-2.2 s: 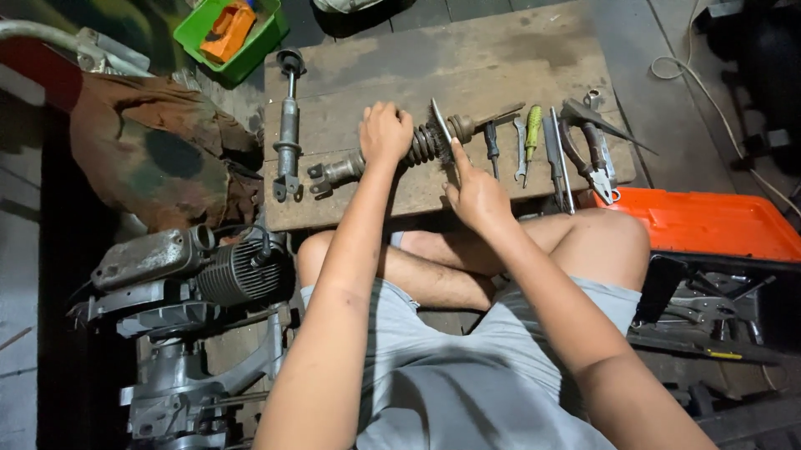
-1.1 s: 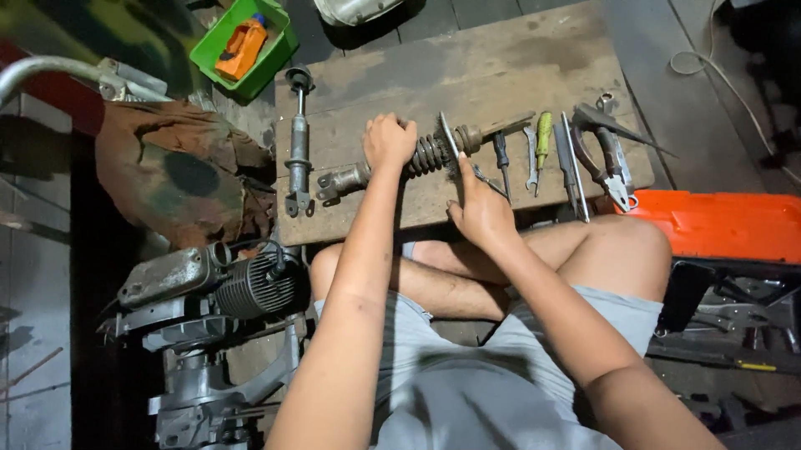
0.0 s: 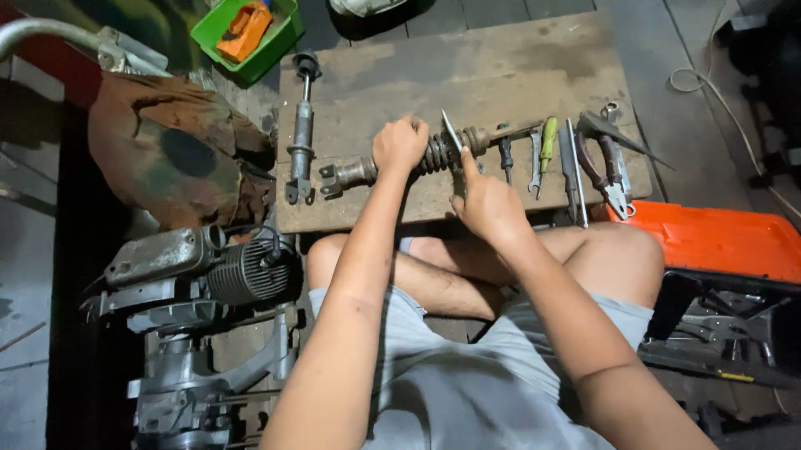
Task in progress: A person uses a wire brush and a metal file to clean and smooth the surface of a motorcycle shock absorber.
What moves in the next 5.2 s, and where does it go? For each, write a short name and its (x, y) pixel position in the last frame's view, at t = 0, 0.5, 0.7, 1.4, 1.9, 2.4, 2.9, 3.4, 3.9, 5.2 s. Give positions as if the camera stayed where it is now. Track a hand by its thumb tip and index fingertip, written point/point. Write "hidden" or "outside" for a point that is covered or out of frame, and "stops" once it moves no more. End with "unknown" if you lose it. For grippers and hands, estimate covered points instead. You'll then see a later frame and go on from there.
wire brush: (457, 146) (458, 132) (460, 135) (453, 124) (469, 163) (457, 130) (470, 169) (460, 138) (468, 154) (468, 156)
right hand: (459, 197)/(470, 153) (465, 165)/(468, 136) (475, 156)/(471, 135) (460, 159)/(462, 129) (478, 213)/(482, 169) (469, 176)/(468, 135) (481, 220)/(481, 177) (474, 186)/(474, 146) (478, 204)/(479, 160) (479, 206)/(481, 163)

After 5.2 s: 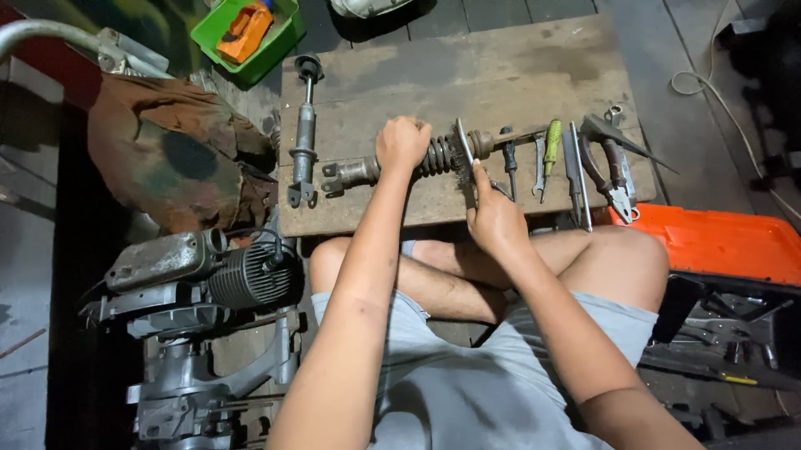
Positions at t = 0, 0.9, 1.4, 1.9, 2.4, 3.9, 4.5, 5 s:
wire brush: (468, 157) (466, 156) (462, 141) (464, 150) stops
right hand: (479, 207)/(481, 165) (475, 210)/(477, 168) (470, 193)/(474, 150) (466, 203)/(474, 156) (466, 205)/(476, 159) stops

